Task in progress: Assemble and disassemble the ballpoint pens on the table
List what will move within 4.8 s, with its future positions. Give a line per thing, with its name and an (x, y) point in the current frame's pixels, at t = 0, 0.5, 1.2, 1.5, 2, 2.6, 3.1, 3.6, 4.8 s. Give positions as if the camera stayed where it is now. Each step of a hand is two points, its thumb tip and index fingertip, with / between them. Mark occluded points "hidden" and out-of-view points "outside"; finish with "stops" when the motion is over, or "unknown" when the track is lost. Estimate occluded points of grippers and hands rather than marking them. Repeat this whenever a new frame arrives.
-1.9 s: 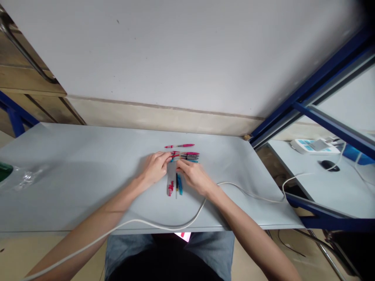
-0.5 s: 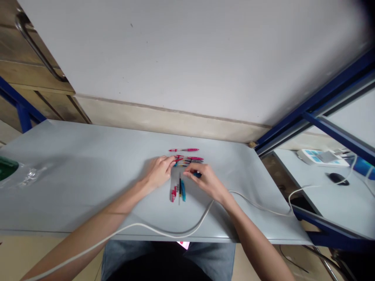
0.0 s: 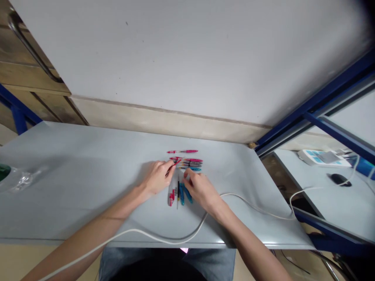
red ink refill: (175, 164) (181, 169) (181, 181) (182, 184) (177, 192) hidden hidden hidden (179, 193)
clear pen barrel with blue clicker: hidden hidden hidden hidden (162, 186) (160, 190) (165, 195) (165, 195) (164, 192)
left hand: (174, 167)/(173, 172) (179, 172)/(181, 175) (175, 168)/(175, 168) (175, 168)/(175, 168) (170, 170)/(170, 170) (168, 172)/(169, 169) (170, 173)/(175, 164) (167, 171)/(172, 163) (168, 169)/(172, 167)
right hand: (186, 181)/(184, 181) (193, 159)/(189, 163) (185, 166)/(186, 174) (185, 168)/(186, 175) (180, 177)/(184, 183) (176, 179)/(178, 183) (174, 181)/(176, 183) (173, 179)/(175, 178) (191, 167)/(190, 169)

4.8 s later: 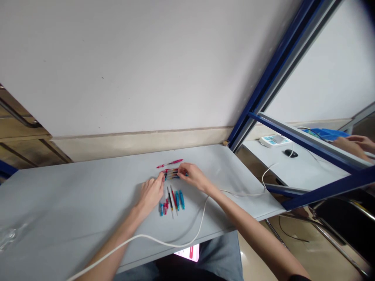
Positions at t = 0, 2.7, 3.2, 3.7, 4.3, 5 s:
blue pen grip section: (184, 175) (184, 175) (184, 175) hidden hidden (171, 172)
right hand: (179, 175)/(179, 177) (186, 166)/(184, 167) (186, 170)/(183, 170) (180, 175)/(174, 173) (175, 175)/(175, 176) (172, 172)/(171, 173)

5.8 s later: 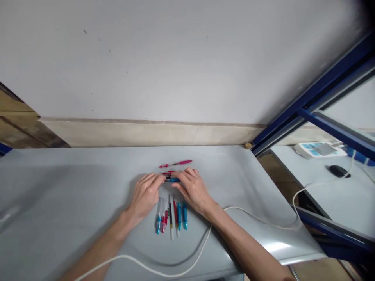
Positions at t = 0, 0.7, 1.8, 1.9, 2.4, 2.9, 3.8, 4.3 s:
clear pen barrel with blue clicker: (163, 180) (171, 178) (156, 173) (157, 173) hidden hidden hidden hidden
left hand: (157, 181)/(165, 183) (159, 182)/(174, 175) (150, 176)/(157, 180) (151, 175)/(157, 179) (156, 175)/(160, 180) stops
right hand: (173, 183)/(171, 178) (186, 175)/(179, 180) (182, 176)/(180, 179) (180, 180)/(180, 185) (171, 193)/(171, 199) (170, 195)/(165, 202) (167, 200)/(167, 203) (186, 185)/(184, 189)

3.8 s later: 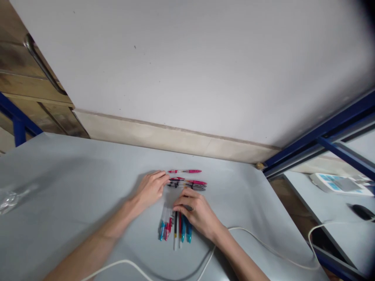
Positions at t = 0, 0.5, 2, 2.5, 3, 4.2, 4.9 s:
black ink refill: (174, 180) (174, 180) (177, 182) (177, 182) (177, 182) (190, 215) (183, 227)
right hand: (174, 205)/(173, 209) (193, 194)/(191, 198) (192, 193)/(186, 192) unknown

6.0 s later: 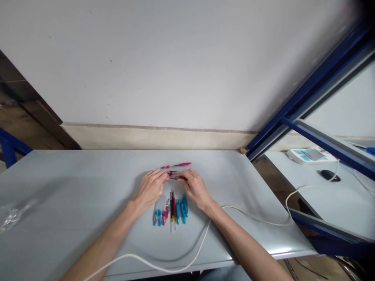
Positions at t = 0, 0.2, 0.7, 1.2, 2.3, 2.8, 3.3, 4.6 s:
clear pen barrel with black clicker: (169, 179) (167, 179) (168, 180) (169, 180) (162, 173) (160, 174) (161, 175) (169, 177)
black pen grip section: (181, 179) (178, 179) (181, 180) (181, 180) hidden hidden hidden (190, 210)
red ink refill: hidden hidden hidden hidden (169, 173) (168, 172) (169, 174) (178, 172)
left hand: (161, 179)/(166, 183) (162, 179)/(167, 183) (166, 180)/(164, 186) (167, 179)/(164, 186) (159, 174)/(162, 178) (159, 174)/(163, 177) (161, 174)/(163, 178) (169, 178)/(176, 175)
right hand: (180, 177)/(176, 180) (177, 179)/(175, 178) (179, 180)/(176, 180) (183, 177)/(179, 181) (188, 170)/(184, 174) (172, 191)/(173, 195) (170, 198)/(169, 201) (188, 167)/(186, 169)

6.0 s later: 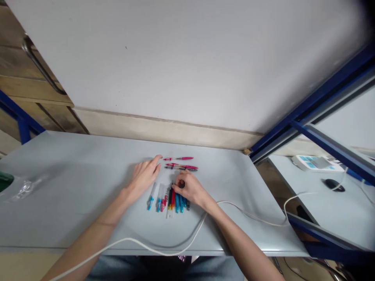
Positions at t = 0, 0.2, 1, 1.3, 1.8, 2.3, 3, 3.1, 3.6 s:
clear pen barrel with black clicker: (172, 168) (172, 168) (177, 166) (172, 168) (173, 169) (173, 170) (175, 167) (176, 167) (164, 161)
black pen grip section: (191, 170) (191, 169) (190, 167) (178, 162) (179, 162) (180, 163) (181, 160) (181, 159) (190, 157)
left hand: (159, 165)/(162, 158) (153, 176)/(154, 171) (172, 167)/(176, 166) (169, 168)/(169, 173) (164, 171)/(169, 173) (164, 172)/(169, 174) (174, 168)/(173, 169) (170, 167)/(178, 165) (155, 163)/(165, 163)
right hand: (175, 185)/(180, 188) (186, 170)/(185, 169) (186, 165)/(182, 167) (181, 165)/(178, 169) (183, 167)/(178, 168) (180, 169)/(176, 170) (187, 167)/(178, 167) (183, 168)/(176, 165) (189, 164)/(186, 166)

